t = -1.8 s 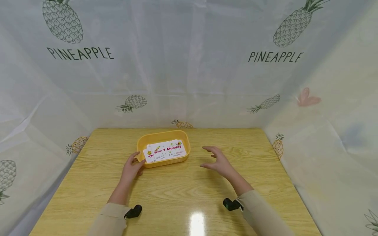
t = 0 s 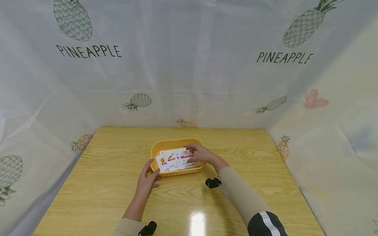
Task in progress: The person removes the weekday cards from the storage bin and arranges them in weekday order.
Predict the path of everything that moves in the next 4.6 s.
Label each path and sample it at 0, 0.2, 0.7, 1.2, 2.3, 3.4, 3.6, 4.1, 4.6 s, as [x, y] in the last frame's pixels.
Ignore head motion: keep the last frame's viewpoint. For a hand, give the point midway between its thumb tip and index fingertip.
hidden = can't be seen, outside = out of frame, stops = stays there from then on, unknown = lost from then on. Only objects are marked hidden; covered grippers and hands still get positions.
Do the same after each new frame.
Monday card: [189, 157] [189, 158] [187, 158] [179, 159] [178, 159] [179, 155] [181, 153] [192, 151] [206, 147]
right hand: [186, 155] [185, 155] [185, 155] [183, 158] [185, 156] [185, 150] [187, 148] [198, 144] [214, 143]

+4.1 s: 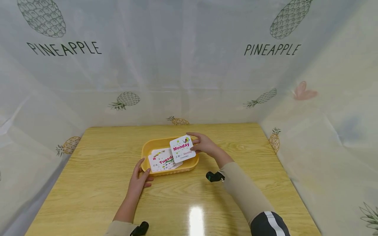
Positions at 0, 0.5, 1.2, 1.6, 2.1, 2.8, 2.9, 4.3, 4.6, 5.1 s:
Monday card: [182, 149] [197, 145] [211, 145] [212, 146] [210, 149] stops
right hand: [189, 142] [205, 140] [221, 141] [222, 142] [218, 147] [217, 149] [217, 149] [201, 142] [190, 147] [179, 151]

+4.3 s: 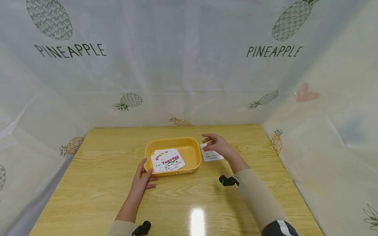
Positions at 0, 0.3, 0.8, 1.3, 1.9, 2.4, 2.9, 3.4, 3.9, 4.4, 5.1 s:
Tuesday card: [171, 161] [171, 161] [171, 161] [171, 161] [169, 161] [170, 161] [171, 160] [170, 160] [173, 155] [178, 153] [197, 151]
right hand: [204, 143] [192, 147] [181, 152] [176, 158] [174, 159] [175, 158] [176, 158] [176, 155] [179, 149] [185, 146] [206, 146]

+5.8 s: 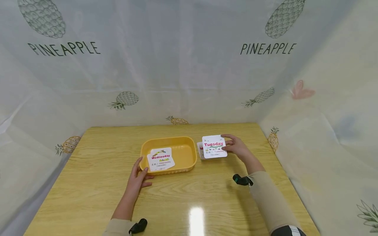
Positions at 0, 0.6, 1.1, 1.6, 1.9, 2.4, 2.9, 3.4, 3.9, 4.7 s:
Tuesday card: [214, 146] [226, 148] [229, 147] stops
right hand: [224, 142] [236, 144] [238, 145] [239, 145] [235, 145] [234, 146] [233, 146] [233, 148] [233, 147] [217, 142]

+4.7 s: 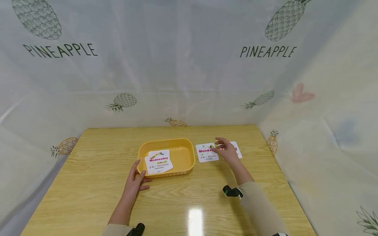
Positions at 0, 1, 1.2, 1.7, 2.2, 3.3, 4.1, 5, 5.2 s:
Wednesday card: [159, 161] [159, 161] [159, 161] [159, 161] [159, 161] [160, 161] [161, 161] [163, 156] [164, 153]
right hand: [215, 145] [177, 155] [173, 155] [166, 158] [164, 160] [167, 158] [169, 157] [172, 148] [173, 144]

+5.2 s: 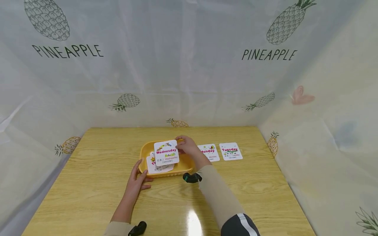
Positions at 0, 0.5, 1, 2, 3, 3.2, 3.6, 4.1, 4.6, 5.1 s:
Wednesday card: [167, 153] [175, 152] [188, 151] [220, 155] [240, 157] [243, 156] [249, 151] [252, 150] stops
right hand: [175, 144] [185, 142] [198, 145] [224, 150] [246, 154] [249, 154] [256, 150] [259, 151] [261, 153] [262, 153]

